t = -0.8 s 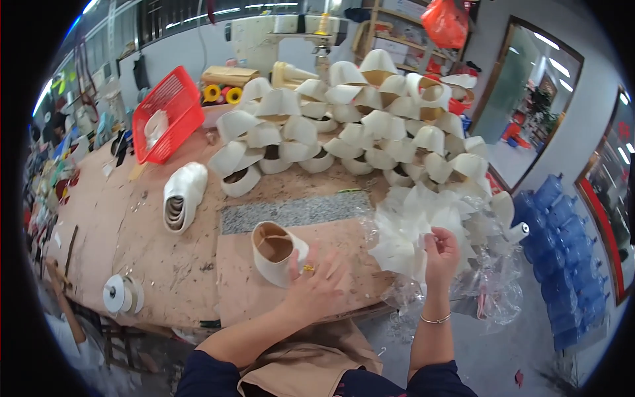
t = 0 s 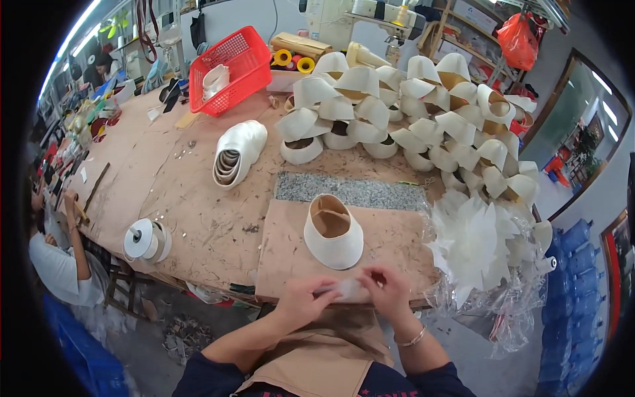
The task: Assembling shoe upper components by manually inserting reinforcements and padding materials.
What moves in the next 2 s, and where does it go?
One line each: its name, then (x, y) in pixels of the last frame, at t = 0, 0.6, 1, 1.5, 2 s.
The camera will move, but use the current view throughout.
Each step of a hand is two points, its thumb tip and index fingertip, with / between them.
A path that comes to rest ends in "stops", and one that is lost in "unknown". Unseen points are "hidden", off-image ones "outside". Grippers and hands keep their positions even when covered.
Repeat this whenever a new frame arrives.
white satin shoe upper: (333, 233) (330, 225) (333, 224) (324, 226) (341, 252)
thin translucent white reinforcement piece: (346, 290) (344, 245) (343, 245) hidden hidden
left hand: (338, 294)/(337, 280) (339, 255)/(335, 243) (333, 256)/(331, 244) (361, 300)/(347, 252) (293, 262)/(283, 236)
right hand: (358, 278)/(363, 269) (353, 242)/(358, 233) (353, 240)/(359, 230) (352, 261)/(353, 238) (361, 272)/(359, 270)

